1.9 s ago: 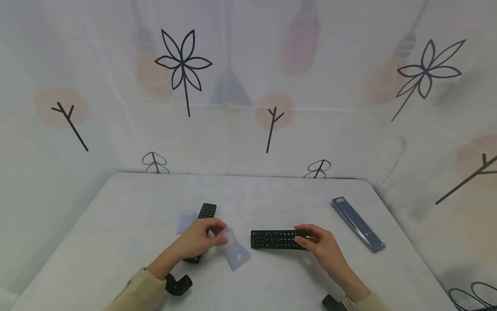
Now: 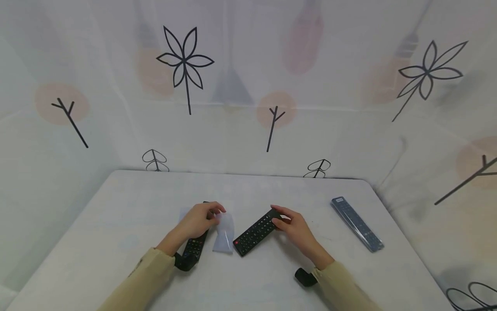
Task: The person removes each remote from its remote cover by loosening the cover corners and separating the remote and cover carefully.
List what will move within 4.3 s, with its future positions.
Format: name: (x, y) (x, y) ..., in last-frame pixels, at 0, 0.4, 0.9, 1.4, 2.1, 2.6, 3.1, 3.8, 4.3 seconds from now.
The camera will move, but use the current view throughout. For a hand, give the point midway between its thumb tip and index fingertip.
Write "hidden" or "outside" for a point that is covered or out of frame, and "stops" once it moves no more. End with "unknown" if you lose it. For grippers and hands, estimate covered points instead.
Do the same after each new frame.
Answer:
short black remote with red button: (258, 232) (253, 229) (249, 229) (244, 228) (240, 229) stops
left hand: (228, 218) (227, 215) (226, 213) (225, 212) (227, 212) (236, 220) (241, 232) stops
right hand: (279, 214) (273, 211) (263, 213) (259, 212) (254, 216) (250, 213) (246, 213) (274, 209) (306, 207)

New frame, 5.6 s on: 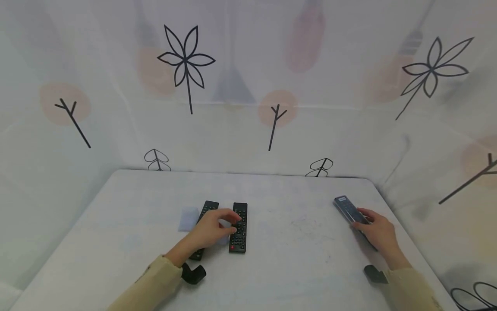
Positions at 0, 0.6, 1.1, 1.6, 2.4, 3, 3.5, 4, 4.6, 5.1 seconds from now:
black remote with white label: (358, 221) (352, 220) (334, 219) (318, 222) (290, 233) (278, 238) (270, 236) (263, 235) (260, 239) (258, 241)
translucent remote cover: (358, 221) (352, 220) (334, 219) (318, 222) (289, 234) (278, 238) (270, 236) (262, 235) (261, 242) (258, 247)
left hand: (245, 226) (251, 232) (261, 236) (263, 235) (268, 224) (269, 230) (261, 227) (257, 222) (257, 222) (263, 228)
right hand: (366, 219) (361, 220) (344, 222) (330, 228) (301, 239) (289, 244) (280, 242) (269, 241) (265, 240) (264, 242)

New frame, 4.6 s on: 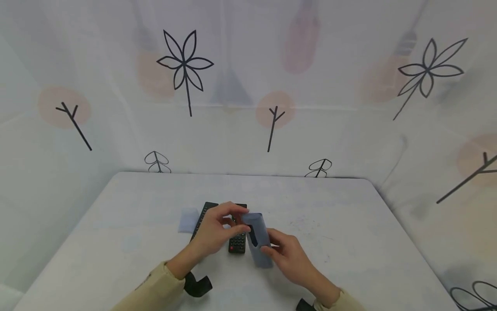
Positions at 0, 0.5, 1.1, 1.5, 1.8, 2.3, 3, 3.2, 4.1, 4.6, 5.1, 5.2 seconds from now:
left hand: (255, 222) (261, 228) (266, 230) (264, 227) (264, 224) (265, 223) (265, 221) (265, 222) (266, 223) stops
right hand: (264, 240) (263, 242) (269, 228) (267, 227) (267, 226) (268, 224) (270, 220) (272, 220) (277, 220) stops

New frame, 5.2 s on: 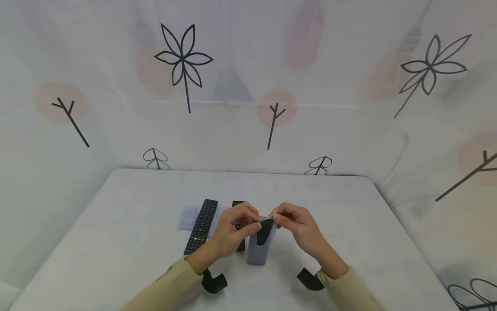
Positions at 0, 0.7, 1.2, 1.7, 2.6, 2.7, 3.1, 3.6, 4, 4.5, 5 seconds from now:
left hand: (267, 224) (268, 225) (267, 225) (266, 228) (262, 223) (262, 222) (262, 218) (263, 218) (262, 222) (260, 228) (259, 230)
right hand: (279, 219) (277, 220) (276, 222) (272, 228) (272, 226) (272, 226) (272, 227) (273, 227) (275, 225) (279, 228) (278, 233)

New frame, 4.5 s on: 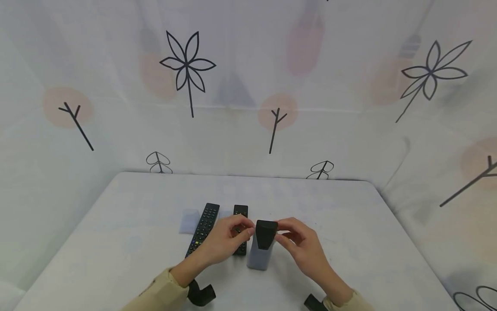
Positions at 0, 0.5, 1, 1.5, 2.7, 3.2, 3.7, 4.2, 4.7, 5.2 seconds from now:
left hand: (262, 231) (260, 234) (260, 234) (260, 236) (255, 248) (256, 252) (257, 255) stops
right hand: (281, 232) (280, 236) (281, 238) (280, 240) (281, 249) (279, 251) (280, 252) (278, 253) (279, 252) (280, 234)

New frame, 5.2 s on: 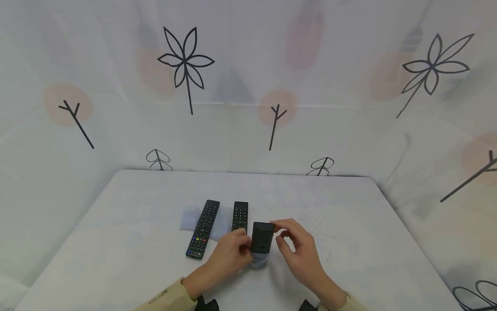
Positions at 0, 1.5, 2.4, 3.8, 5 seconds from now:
black remote with white label: (261, 244) (261, 242) (264, 242) (272, 226) (270, 223)
translucent remote cover: (259, 260) (258, 259) (259, 258) (247, 227) (243, 219)
left hand: (255, 255) (256, 249) (260, 233) (251, 223) (247, 218)
right hand: (280, 231) (272, 227) (280, 227) (299, 219) (299, 219)

